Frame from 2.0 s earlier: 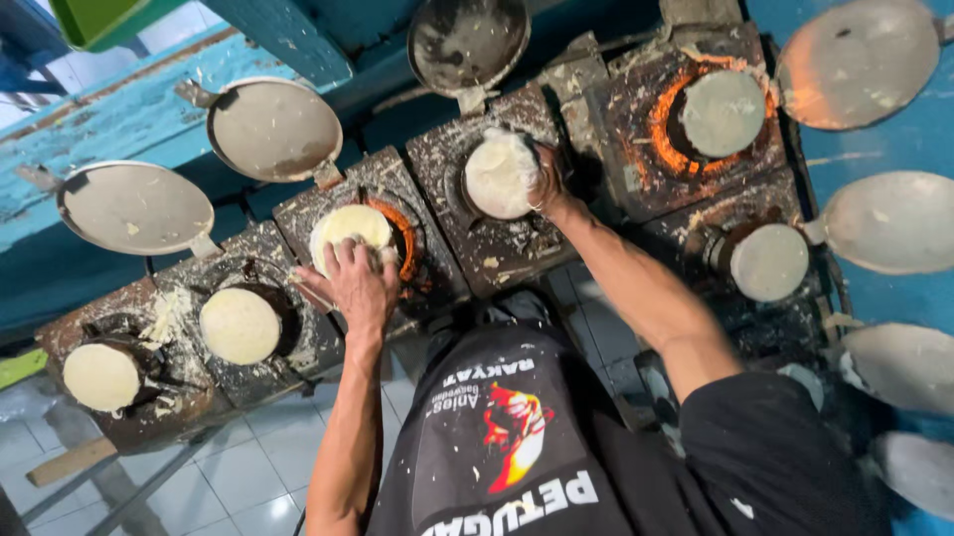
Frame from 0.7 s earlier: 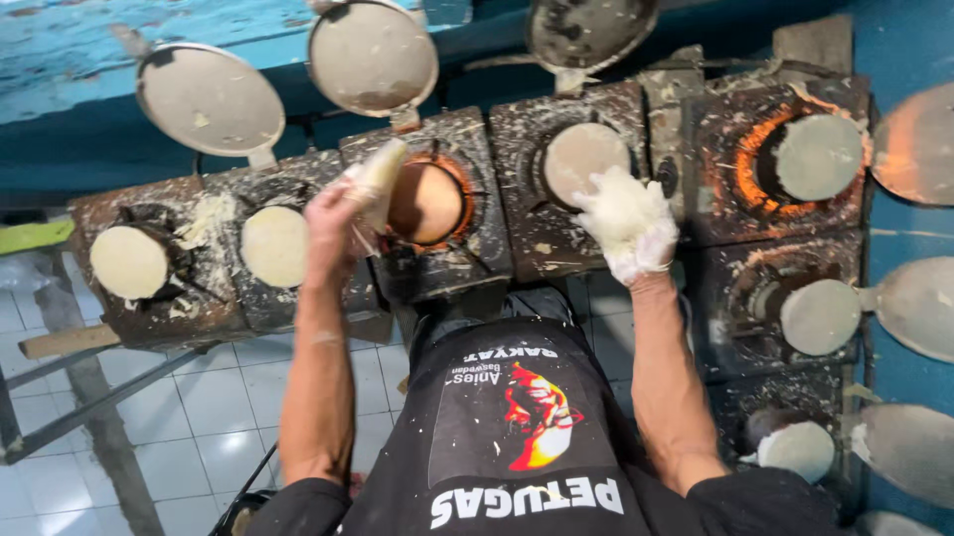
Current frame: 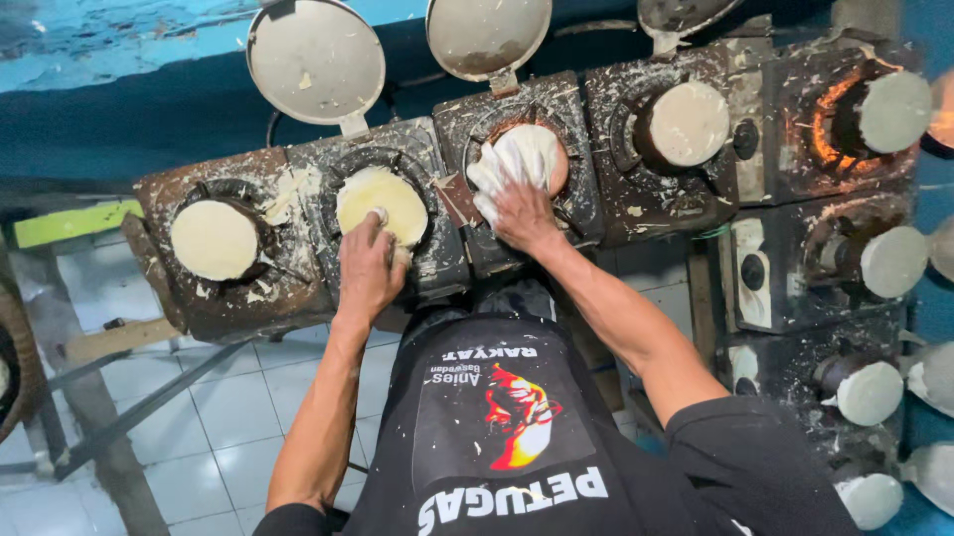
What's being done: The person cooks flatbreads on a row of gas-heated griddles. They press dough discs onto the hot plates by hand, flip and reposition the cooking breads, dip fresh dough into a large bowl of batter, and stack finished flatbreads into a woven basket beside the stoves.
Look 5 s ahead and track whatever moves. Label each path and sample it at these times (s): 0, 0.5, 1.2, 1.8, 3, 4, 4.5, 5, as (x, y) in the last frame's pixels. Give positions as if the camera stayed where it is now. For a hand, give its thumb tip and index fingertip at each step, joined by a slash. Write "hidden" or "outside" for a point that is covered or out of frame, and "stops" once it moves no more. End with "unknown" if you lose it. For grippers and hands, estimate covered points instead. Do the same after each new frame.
lump of sticky white dough: (514, 161) (515, 169) (479, 155) (548, 250) (386, 207) (447, 148) (444, 235) (354, 290)
stack of thin pale flatbreads: (382, 208) (383, 211) (381, 212) (386, 209) (234, 225) (235, 227) (234, 224) (48, 250)
left hand: (399, 258)/(390, 238) (382, 265)/(388, 237) (383, 277)/(392, 242) (394, 251)/(390, 232) (247, 275)/(225, 247) (255, 289)/(231, 253) (245, 268)/(226, 247) outside
right hand: (504, 210)/(488, 178) (476, 214)/(475, 178) (469, 191)/(460, 158) (558, 212)/(516, 222) (363, 254)/(368, 228) (439, 138)/(451, 121) (463, 192)/(427, 206) (376, 248)/(332, 270)

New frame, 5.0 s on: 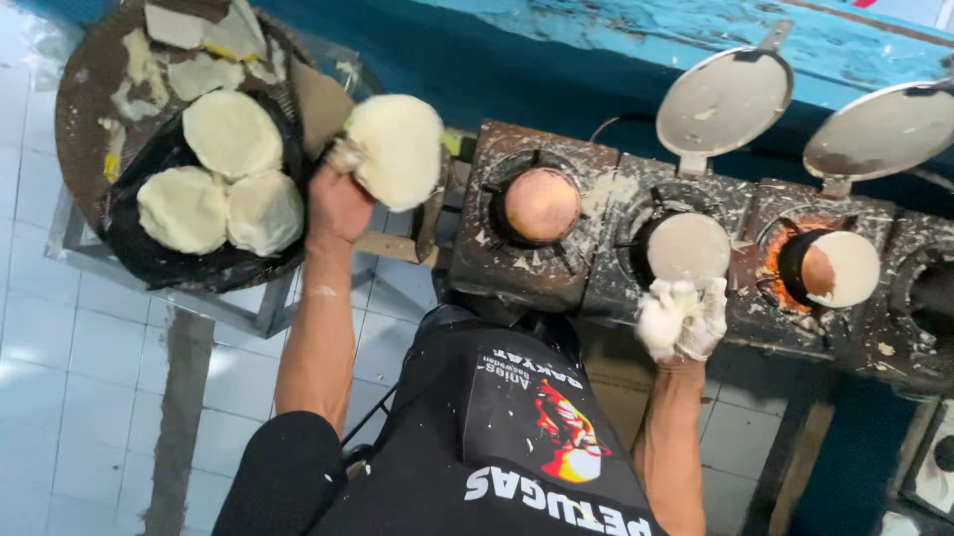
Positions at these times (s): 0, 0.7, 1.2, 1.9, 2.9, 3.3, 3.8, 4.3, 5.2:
lump of sticky white dough: (678, 316) (593, 305) (573, 239) (531, 209) (634, 200) (596, 235) (810, 486) outside outside
stack of thin pale flatbreads: (395, 149) (230, 136) (222, 135) (229, 144) (229, 144) (229, 144) hidden hidden hidden
left hand: (350, 159)/(364, 137) (202, 144)/(153, 116) (265, 149)/(215, 123) (407, 246)/(415, 225) (447, 202)/(474, 200) (436, 203)/(458, 197) (679, 321)/(692, 307) (863, 535)/outside outside
right hand: (724, 291)/(672, 290) (626, 276)/(593, 265) (559, 237)/(556, 219) (502, 229)/(512, 216) (645, 183)/(638, 180) (605, 237)/(600, 229) (832, 497)/(798, 456) outside outside

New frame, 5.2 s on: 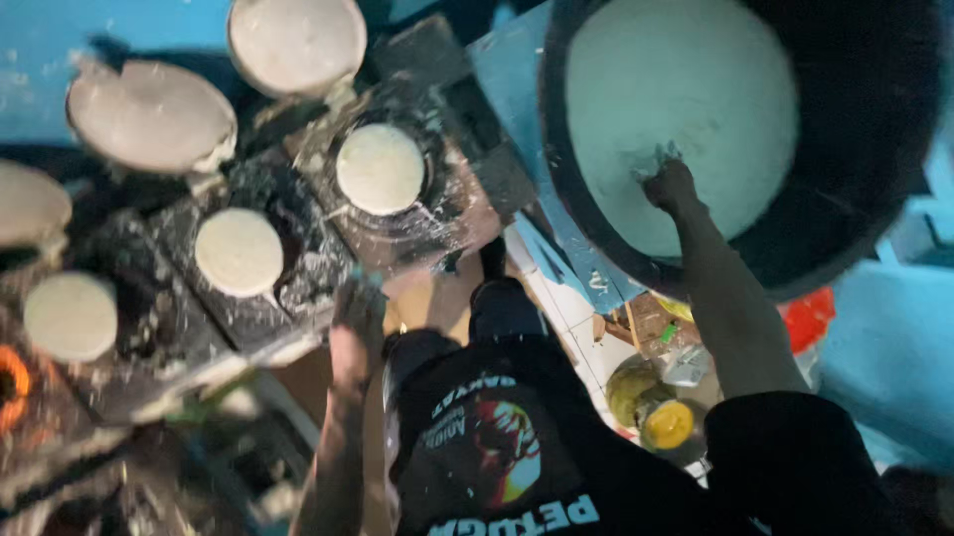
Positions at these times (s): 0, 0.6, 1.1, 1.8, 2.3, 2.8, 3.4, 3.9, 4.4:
lump of sticky white dough: (656, 164) (657, 168) (668, 218) (796, 125) (712, 159) (666, 80) (371, 173) (365, 169) (370, 156)
thin round flatbread: (380, 168) (380, 168) (380, 168) (402, 175) (422, 238) (242, 247) stops
left hand: (377, 299)/(372, 281) (375, 179)/(349, 141) (369, 164)/(346, 111) (393, 208)/(387, 188) (428, 278)/(421, 254) (208, 257)/(161, 243) (290, 279)/(255, 255) (284, 279)/(254, 260) (270, 275)/(256, 262)
right hand: (622, 155)/(656, 132) (656, 153)/(648, 133) (674, 212)/(655, 211) (824, 100)/(822, 102) (708, 124)/(701, 129) (664, 75)/(647, 82) (358, 214)/(364, 187) (346, 211)/(352, 182) (355, 172)/(366, 143)

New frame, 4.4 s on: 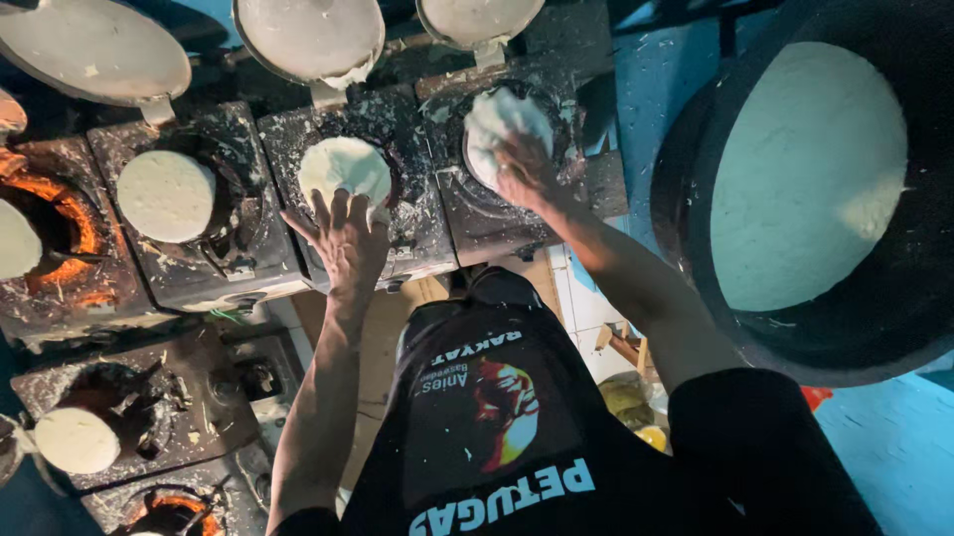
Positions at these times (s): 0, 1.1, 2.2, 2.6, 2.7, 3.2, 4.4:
lump of sticky white dough: (504, 128) (604, 115) (365, 161) (338, 187) (348, 176) (372, 153) (339, 147)
thin round flatbread: (344, 177) (343, 178) (161, 193) (162, 192) (156, 191) (156, 196) outside
left hand: (373, 215)/(364, 199) (376, 223)/(358, 197) (191, 242)/(177, 209) (176, 230)/(166, 204) (177, 229)/(165, 205) (169, 246)/(163, 203) outside
right hand: (487, 140)/(502, 112) (639, 87)/(583, 114) (344, 187)/(350, 161) (321, 230)/(322, 198) (334, 203)/(343, 172) (336, 179)/(358, 146) (331, 110)/(306, 127)

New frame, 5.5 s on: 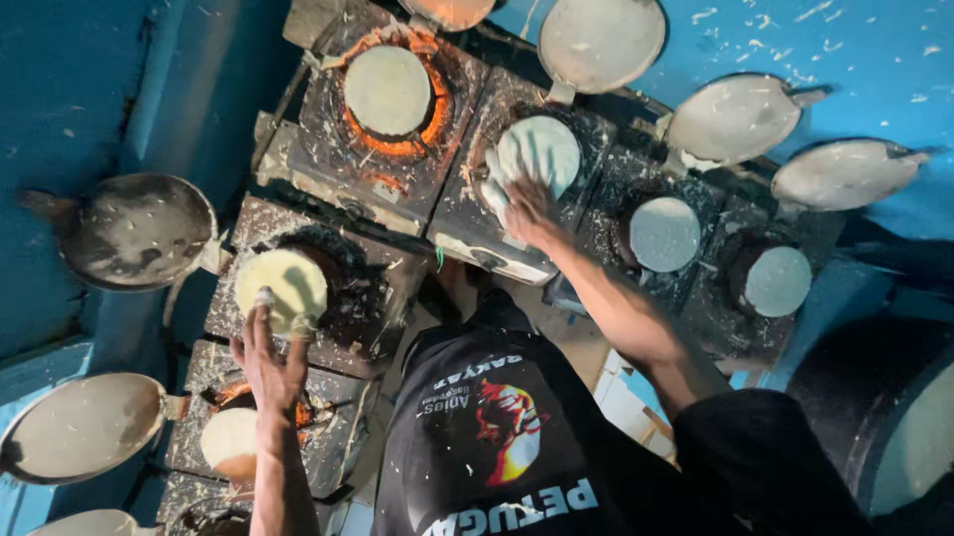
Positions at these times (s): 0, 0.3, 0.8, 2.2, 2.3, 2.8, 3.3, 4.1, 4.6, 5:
lump of sticky white dough: (529, 159) (550, 137) (531, 146) (422, 94) (380, 77) (381, 69) (352, 146) (290, 93) (335, 8) (346, 111)
thin round flatbread: (388, 89) (388, 89) (388, 89) (228, 202) (263, 260) (285, 286) (282, 284) (278, 286) (285, 285) (282, 277)
left hand: (305, 324)/(262, 299) (303, 327)/(269, 303) (346, 276)/(336, 247) (247, 246)/(218, 214) (282, 288)/(252, 256) (320, 331)/(290, 296) (330, 300)/(297, 286) (324, 305)/(291, 290) (331, 314)/(299, 291) (317, 307)/(283, 284)
right hand: (506, 188)/(502, 162) (541, 157)/(547, 132) (552, 150)/(558, 119) (414, 64)/(401, 51) (365, 79)/(359, 54) (358, 74)/(364, 39) (354, 147)/(317, 128) (280, 126)/(265, 110) outside (342, 57)/(320, 82)

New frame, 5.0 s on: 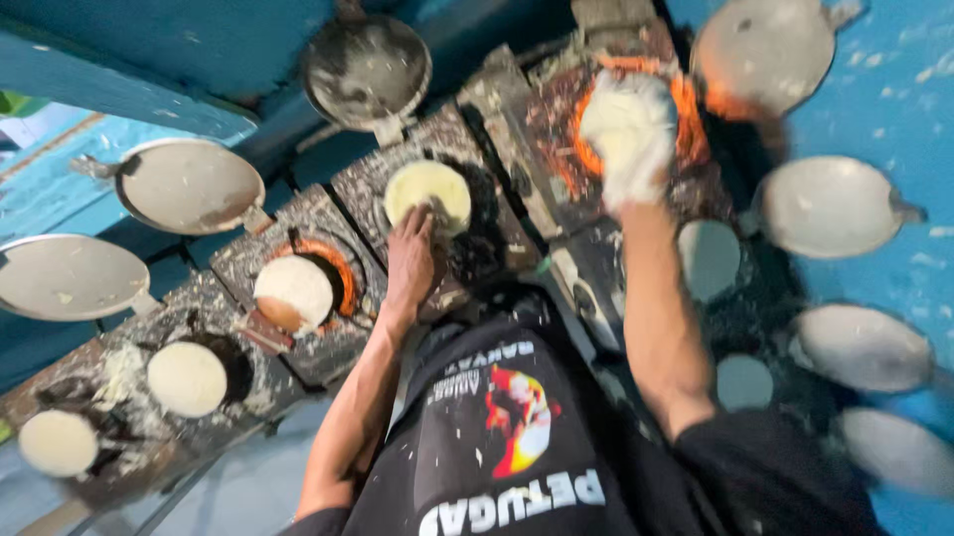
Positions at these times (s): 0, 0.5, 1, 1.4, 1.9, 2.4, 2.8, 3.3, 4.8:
lump of sticky white dough: (626, 131) (430, 194) (449, 188) (418, 218) (426, 180) (493, 112) (528, 165) (295, 271) (267, 304)
thin round flatbread: (428, 197) (277, 221) (294, 284) (296, 280) (293, 281) (292, 283) (289, 276) (101, 349) (193, 362)
left hand: (440, 243)/(432, 205) (291, 271)/(271, 246) (324, 324)/(306, 304) (343, 303)/(313, 287) (347, 301)/(309, 288) (341, 304)/(306, 292) (321, 302)/(301, 290) (149, 374)/(120, 369) (211, 408)/(199, 387)
right hand: (668, 94)/(628, 95) (422, 204)/(419, 193) (444, 207)/(438, 178) (403, 232)/(381, 219) (390, 190)/(393, 162) (491, 99)/(484, 107) (515, 125)/(503, 142) (296, 282)/(278, 276) (258, 333)/(242, 299)

